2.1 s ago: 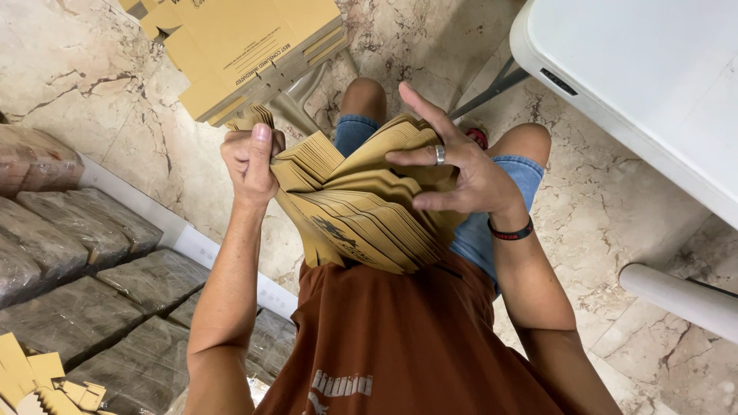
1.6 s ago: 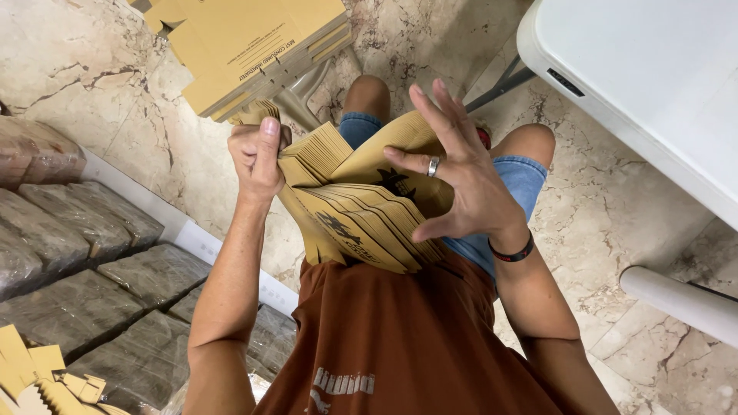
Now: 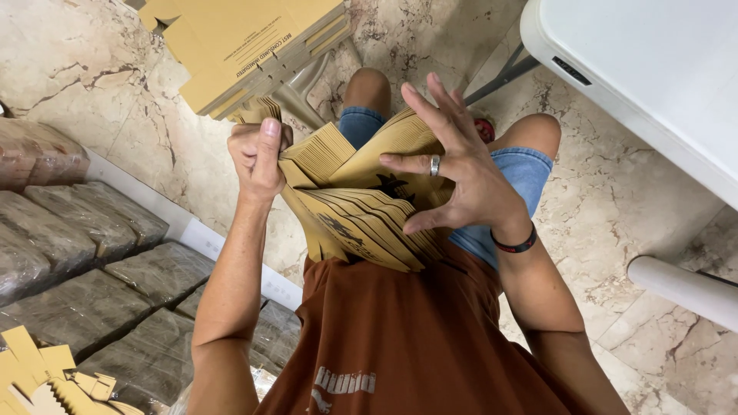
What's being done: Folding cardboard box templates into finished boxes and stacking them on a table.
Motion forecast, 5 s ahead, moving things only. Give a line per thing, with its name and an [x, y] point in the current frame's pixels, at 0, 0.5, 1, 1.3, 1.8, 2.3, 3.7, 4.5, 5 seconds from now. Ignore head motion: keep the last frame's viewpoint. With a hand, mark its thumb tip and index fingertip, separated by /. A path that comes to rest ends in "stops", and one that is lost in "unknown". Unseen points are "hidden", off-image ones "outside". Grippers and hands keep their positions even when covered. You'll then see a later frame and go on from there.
right hand: [403, 231]/[378, 162] [407, 223]/[380, 165] [415, 174]/[376, 164] [392, 227]/[375, 165] [400, 209]/[377, 159] [397, 189]/[382, 150] [398, 220]/[375, 168] [380, 241]/[362, 171] [389, 238]/[366, 170]

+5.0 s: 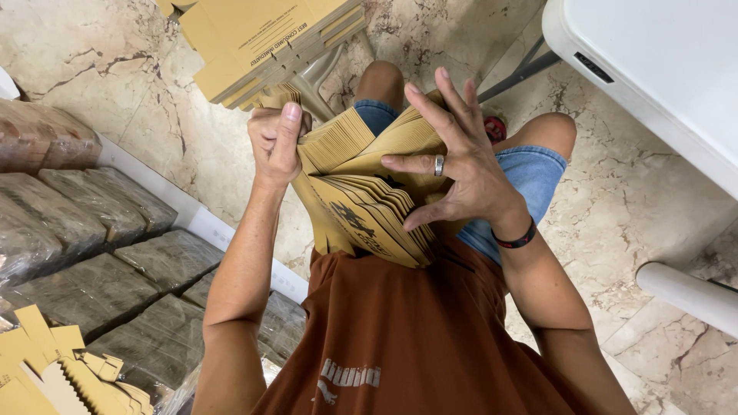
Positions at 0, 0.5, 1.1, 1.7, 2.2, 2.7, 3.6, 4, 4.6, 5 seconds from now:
right hand: [401, 229]/[381, 160] [400, 201]/[384, 155] [377, 234]/[371, 163] [396, 228]/[376, 167] [393, 181]/[377, 159] [383, 242]/[370, 172] [395, 233]/[374, 180] [394, 213]/[377, 179] [397, 245]/[363, 177] [388, 243]/[368, 182]

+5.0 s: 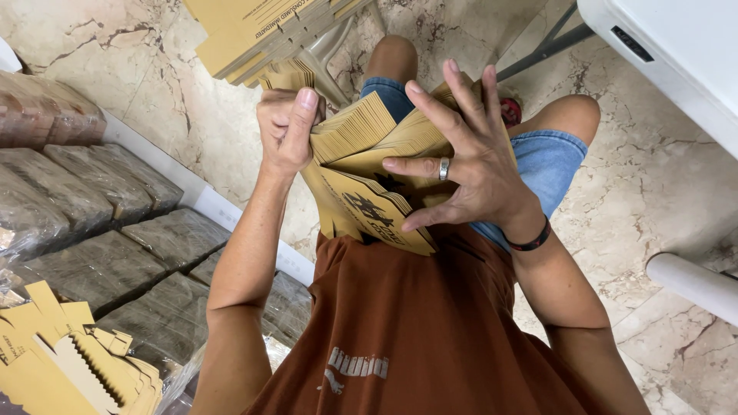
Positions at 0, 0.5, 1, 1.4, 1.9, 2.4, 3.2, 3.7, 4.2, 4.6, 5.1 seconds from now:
stack of printed cardboard box templates: [375, 165] [374, 166] [374, 167] [377, 158] [383, 155] [382, 160] [395, 159] [399, 150] [431, 34] outside outside
flat printed cardboard box template: hidden hidden hidden hidden [410, 157] [411, 164] outside outside outside stops
left hand: [309, 90]/[298, 136] [309, 95]/[297, 139] [310, 97]/[297, 140] [370, 48]/[351, 103] [454, 46]/[416, 74] [392, 57]/[380, 47] [348, 120]/[359, 118] [355, 126]/[356, 110] [322, 66]/[333, 23] outside outside
right hand: [401, 231]/[381, 165] [410, 232]/[382, 168] [408, 219]/[384, 170] [445, 163]/[441, 166] [456, 150]/[467, 167] [454, 152]/[456, 151] outside outside [682, 230]/[611, 115] outside outside

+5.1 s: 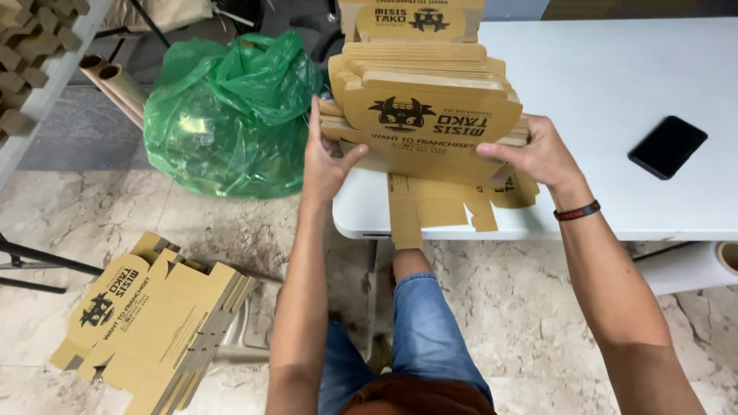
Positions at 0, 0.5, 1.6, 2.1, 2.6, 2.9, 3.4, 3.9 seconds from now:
stack of printed cardboard box templates: [421, 127] [425, 105] [420, 98] [413, 91] [273, 153] [216, 275] [139, 316] [138, 309]
left hand: [368, 153]/[312, 102] [373, 129]/[339, 94] [379, 145]/[359, 130] [356, 139]/[315, 119] [232, 248]/[227, 228] [177, 341]/[179, 328] [80, 372]/[83, 363] [77, 350]/[86, 333]
right hand: [477, 151]/[481, 142] [473, 113]/[476, 95] [401, 53]/outside [405, 62]/[407, 30] [265, 86]/[284, 70] [235, 209]/[251, 203] [177, 262]/[197, 257] [183, 263]/[197, 259]

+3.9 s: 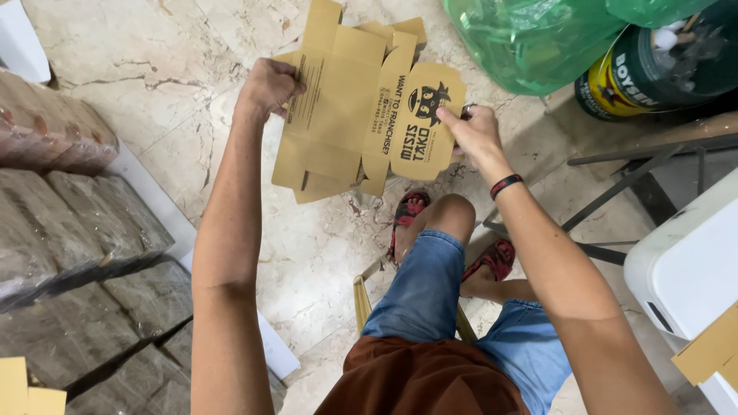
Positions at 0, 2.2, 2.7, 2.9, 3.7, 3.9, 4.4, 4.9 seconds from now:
stack of printed cardboard box templates: [363, 110] [351, 87] [349, 105] [348, 103] [356, 102] [355, 97] [357, 102] [367, 92]
left hand: [294, 92]/[308, 81] [282, 57]/[264, 50] [274, 82]/[293, 81] [276, 85]/[293, 85] [282, 87]/[289, 78] [281, 81]/[285, 71] [290, 87]/[284, 75] [267, 119]/[238, 97]
right hand: [438, 112]/[446, 117] [441, 85]/[446, 90] [427, 106]/[435, 112] [426, 106]/[434, 114] [435, 104]/[441, 114] [436, 97]/[442, 105] [434, 104]/[442, 115] [453, 149]/[471, 124]

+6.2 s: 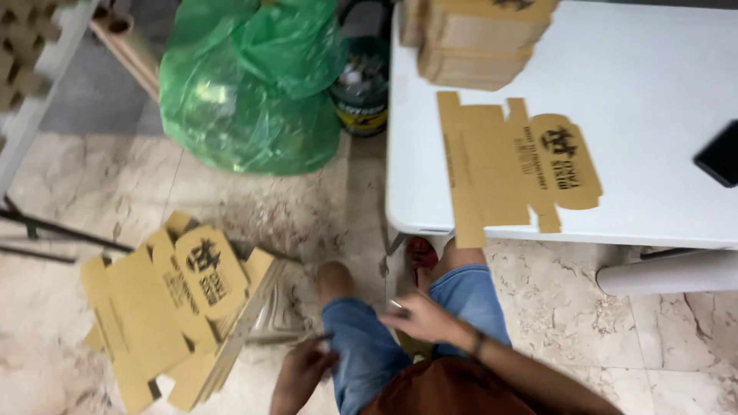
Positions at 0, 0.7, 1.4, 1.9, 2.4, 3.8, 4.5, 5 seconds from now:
stack of printed cardboard box templates: [490, 9] outside outside outside [491, 221] [362, 357] [361, 390] [370, 391]
left hand: [337, 355]/[334, 339] [475, 50]/[479, 12] outside [578, 7]/outside [417, 189]/[391, 187] [319, 380]/[313, 360] [299, 326]/[314, 357] [285, 346]/[300, 382]
right hand: [381, 317]/[401, 321] [504, 306]/[483, 315] outside/[513, 6] [615, 23]/[608, 10] [561, 230]/[544, 200] [356, 303]/[399, 297] [341, 373]/[384, 346] [345, 380]/[370, 346]

